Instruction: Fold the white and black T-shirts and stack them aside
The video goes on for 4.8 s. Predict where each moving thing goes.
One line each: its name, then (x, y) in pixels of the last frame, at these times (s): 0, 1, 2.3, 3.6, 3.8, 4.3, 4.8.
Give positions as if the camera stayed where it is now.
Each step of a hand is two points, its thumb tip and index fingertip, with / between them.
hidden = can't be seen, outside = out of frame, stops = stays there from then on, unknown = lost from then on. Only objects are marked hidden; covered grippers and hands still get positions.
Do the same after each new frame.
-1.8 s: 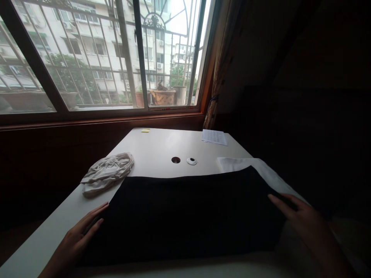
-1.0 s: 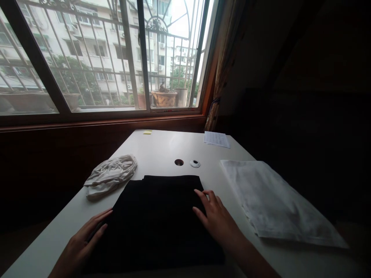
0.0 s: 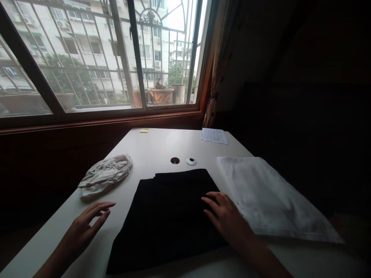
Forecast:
black T-shirt: (171, 216) (178, 212) (165, 218) (181, 206) (186, 206) (184, 205) (188, 202)
left hand: (110, 213)/(115, 204) (162, 179)/(158, 179) (160, 195)/(165, 182) (151, 207)/(153, 199) (153, 224)/(154, 221) (160, 190)/(157, 180) (173, 191)/(166, 171)
right hand: (209, 210)/(202, 199) (167, 249)/(168, 251) (184, 226)/(177, 205) (219, 180)/(217, 174) (211, 170)/(211, 164) (209, 179)/(215, 171) (214, 223)/(210, 200)

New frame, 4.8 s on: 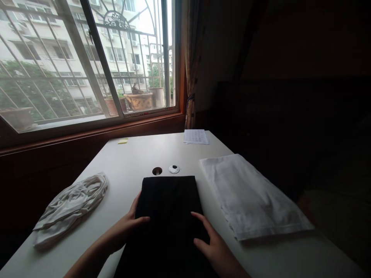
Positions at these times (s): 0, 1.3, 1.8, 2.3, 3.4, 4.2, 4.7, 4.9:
black T-shirt: (169, 222) (251, 180) (252, 181) (254, 189) (245, 188) (250, 192) stops
right hand: (198, 240)/(193, 213) (275, 173)/(267, 159) (283, 186)/(278, 177) (276, 186)/(270, 176) (236, 164)/(235, 157) (223, 215)/(217, 194) (225, 257)/(211, 229) (220, 261)/(205, 234)

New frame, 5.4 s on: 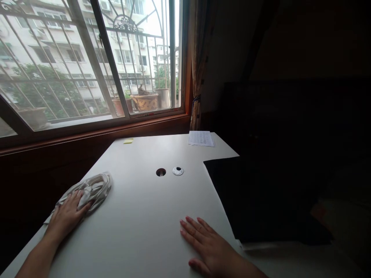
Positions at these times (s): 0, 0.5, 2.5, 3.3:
white crew-neck T-shirt: (84, 197) hidden (151, 221) (152, 221)
right hand: (192, 266)/(180, 231) (192, 252)/(179, 228) (213, 164)/(213, 163) (224, 240)/(221, 243)

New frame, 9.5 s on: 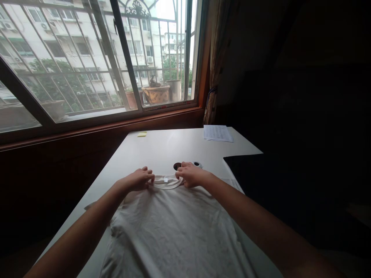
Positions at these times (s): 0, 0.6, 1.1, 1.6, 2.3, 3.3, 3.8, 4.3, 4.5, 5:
white crew-neck T-shirt: (172, 233) (172, 229) (171, 232) (170, 233) (168, 232) (172, 235) (171, 235) (176, 233) (169, 234) (146, 235)
left hand: (148, 184)/(151, 185) (139, 181)/(146, 168) (120, 187)/(120, 189) (122, 190)/(120, 192) (106, 188)/(106, 192) (152, 185)/(151, 172) unknown
right hand: (184, 184)/(177, 180) (185, 179)/(180, 175) (158, 175)/(158, 170) (151, 177)/(152, 166) (153, 174)/(148, 167) (203, 186)/(199, 174) (210, 190)/(208, 178) (212, 210)/(209, 192) (203, 215)/(201, 196) (181, 216)/(183, 196)

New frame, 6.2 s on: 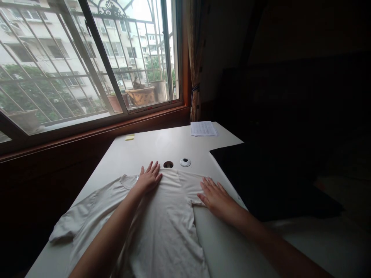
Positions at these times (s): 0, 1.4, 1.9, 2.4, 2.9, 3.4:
white crew-neck T-shirt: (142, 233) (158, 231) (160, 227) (162, 217) stops
left hand: (162, 174)/(162, 165) (134, 187)/(135, 177) (138, 183)/(137, 173) (143, 173)/(140, 164) (131, 173)/(130, 165) (98, 176)/(97, 170)
right hand: (198, 195)/(199, 183) (193, 179)/(191, 169) (170, 177)/(171, 167) unknown

